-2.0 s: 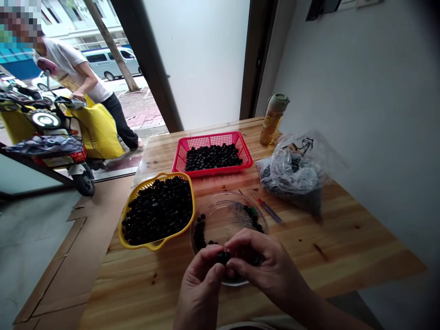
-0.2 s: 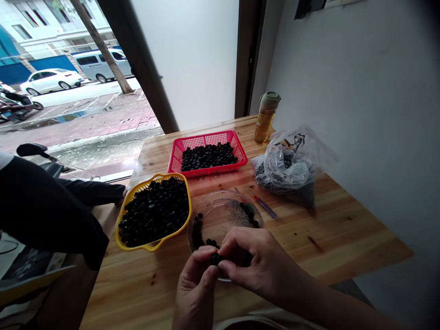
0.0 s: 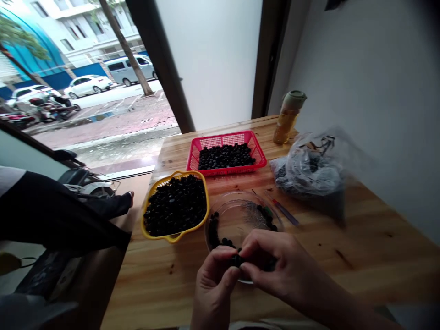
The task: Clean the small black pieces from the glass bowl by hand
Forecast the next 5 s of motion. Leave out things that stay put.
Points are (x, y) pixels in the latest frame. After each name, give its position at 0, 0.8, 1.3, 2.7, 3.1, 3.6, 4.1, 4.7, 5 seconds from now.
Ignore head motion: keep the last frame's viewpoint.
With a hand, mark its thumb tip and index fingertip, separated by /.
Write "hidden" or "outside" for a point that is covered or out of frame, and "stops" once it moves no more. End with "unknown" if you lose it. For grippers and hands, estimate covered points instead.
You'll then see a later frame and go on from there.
small black plastic piece: (236, 260) (245, 280) (251, 282) hidden hidden hidden hidden hidden hidden
small black plastic piece: hidden hidden hidden hidden hidden (227, 209) (268, 213) (274, 226) (269, 230)
left hand: (234, 266)/(232, 256) (238, 296)/(244, 273) (249, 293)/(252, 278) (219, 247)/(218, 225) (206, 247)/(215, 242) (224, 243)/(233, 240) (235, 225)/(239, 231) (253, 231)/(258, 240) (258, 234)/(261, 242)
right hand: (243, 268)/(243, 268) (249, 290)/(255, 280) (254, 304)/(253, 287) (237, 175)/(235, 175) (223, 211)/(215, 214) (228, 212)/(223, 212) (269, 216)/(267, 212) (276, 229)/(268, 222) (271, 235)/(264, 228)

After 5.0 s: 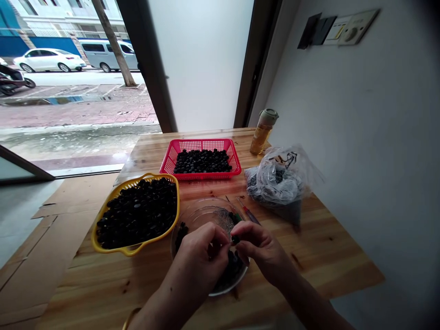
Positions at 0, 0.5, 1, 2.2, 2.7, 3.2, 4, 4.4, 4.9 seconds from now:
small black plastic piece: (235, 239) (230, 247) (239, 247) (217, 259) (212, 260) (200, 259) (198, 259) (197, 260) (195, 262)
black oval plastic shell: hidden hidden hidden (203, 258) (194, 262) (194, 259) (194, 260) (193, 261) (192, 264)
left hand: (224, 243)/(226, 251) (223, 252)/(228, 260) (159, 217)/(161, 218) (201, 260)/(205, 251) (195, 267)/(197, 255) (192, 263)/(193, 251) (196, 265)/(192, 252) stops
right hand: (236, 245)/(231, 237) (231, 254)/(226, 247) (239, 249)/(237, 244) (217, 266)/(215, 258) (211, 269)/(209, 260) (205, 264)/(197, 260) (201, 264)/(191, 259) (200, 265)/(191, 256) (196, 269)/(188, 262)

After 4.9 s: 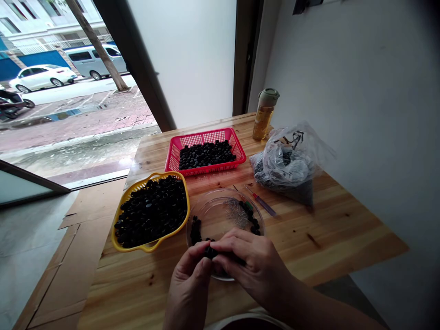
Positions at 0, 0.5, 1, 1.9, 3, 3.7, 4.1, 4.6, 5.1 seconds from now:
small black plastic piece: (212, 251) (210, 253) (212, 263) (211, 268) hidden hidden hidden hidden hidden
black oval plastic shell: (208, 253) (207, 254) (210, 265) (209, 269) hidden hidden hidden hidden hidden
small black plastic piece: hidden hidden hidden hidden hidden (253, 213) (250, 225) (233, 238) (229, 240)
left hand: (211, 255)/(207, 245) (210, 257)/(206, 249) (208, 269)/(209, 260) (204, 273)/(211, 264) (181, 255)/(189, 247) (224, 229)/(227, 234) (226, 221)/(227, 226) (229, 237)/(227, 236) (225, 240)/(224, 243)
right hand: (213, 257)/(204, 252) (214, 256)/(201, 255) (214, 270)/(214, 256) (212, 274)/(208, 275) (202, 224)/(196, 225) (254, 218)/(244, 211) (251, 231)/(243, 220) (231, 246)/(235, 239) (226, 248)/(229, 243)

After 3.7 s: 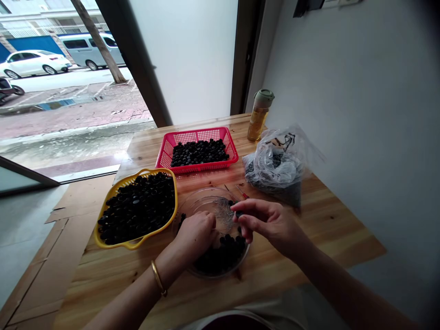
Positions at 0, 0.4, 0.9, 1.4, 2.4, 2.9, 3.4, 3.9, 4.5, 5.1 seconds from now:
small black plastic piece: (238, 214) (235, 226) (216, 238) (212, 240) (218, 239) (219, 238) (218, 238) (214, 242) (214, 240) (203, 253)
black oval plastic shell: hidden hidden hidden hidden (179, 224) (207, 243) (199, 246) (199, 247) (199, 253) (198, 254)
left hand: (212, 229)/(214, 234) (213, 221)/(213, 226) (212, 237)/(211, 236) (208, 240)/(208, 243) (179, 223)/(182, 217) (207, 244)/(212, 238) (201, 250)/(202, 245) (201, 253)/(204, 243) (199, 257)/(203, 246) (197, 259)/(202, 248)
right hand: (237, 218)/(230, 212) (235, 231)/(229, 220) (214, 246)/(218, 239) (208, 248)/(212, 243) (218, 242)/(218, 236) (220, 240)/(219, 236) (220, 240)/(219, 236) (216, 248)/(215, 240) (215, 247)/(216, 239) (204, 261)/(205, 254)

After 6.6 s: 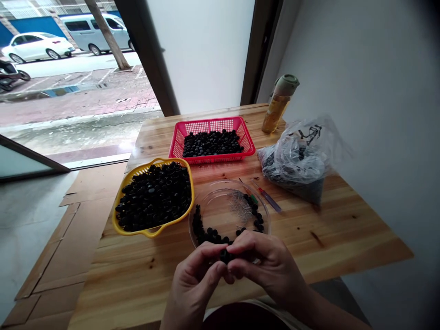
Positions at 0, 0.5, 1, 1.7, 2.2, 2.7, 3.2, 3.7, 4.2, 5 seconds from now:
small black plastic piece: (226, 256) (223, 261) (223, 260) (222, 261) (220, 263) (219, 264) (218, 265) (220, 271) (233, 287) (218, 285)
black oval plastic shell: (224, 257) (220, 262) (221, 261) (219, 261) (217, 262) (217, 264) (216, 265) (218, 272) (231, 287) (217, 286)
left hand: (224, 261)/(229, 249) (222, 266)/(225, 258) (220, 266)/(223, 256) (217, 265)/(222, 256) (215, 264)/(223, 259) (213, 266)/(220, 258) (212, 266)/(221, 259) (214, 275)/(223, 268) (225, 291)/(236, 276) (213, 290)/(223, 278)
right hand: (227, 268)/(228, 259) (225, 272)/(225, 262) (228, 266)/(219, 256) (227, 269)/(217, 257) (227, 270)/(214, 258) (227, 271)/(214, 260) (228, 273)/(211, 262) (224, 281)/(218, 276) (240, 307)/(228, 284) (221, 303)/(216, 286)

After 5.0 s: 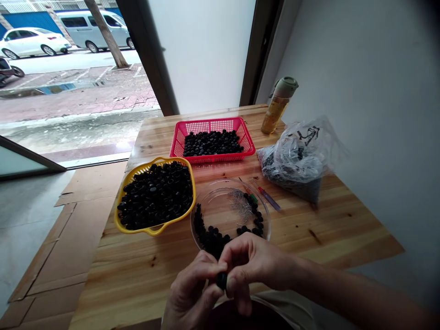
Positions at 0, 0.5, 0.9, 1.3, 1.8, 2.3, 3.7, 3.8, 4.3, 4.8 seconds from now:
small black plastic piece: (222, 280) (224, 268) hidden hidden hidden hidden hidden hidden hidden hidden
black oval plastic shell: (221, 280) (222, 269) hidden hidden hidden hidden hidden hidden hidden hidden
small black plastic piece: hidden hidden hidden hidden hidden (276, 212) (246, 235) (246, 234) (246, 238) (254, 243)
left hand: (217, 284)/(227, 273) (220, 274)/(226, 257) (193, 247)/(201, 244) (204, 236)/(215, 237) (208, 232)/(216, 233) (236, 222)/(241, 226) (236, 238)/(245, 242) (236, 238)/(245, 242) (241, 243)/(242, 246) (242, 249)/(247, 244)
right hand: (225, 296)/(219, 281) (226, 272)/(219, 271) (225, 148)/(223, 142) (231, 221)/(227, 224) (218, 228)/(214, 227) (275, 216)/(267, 210) (247, 238)/(240, 236) (248, 237)/(239, 236) (249, 243)/(243, 236) (259, 246)/(253, 240)

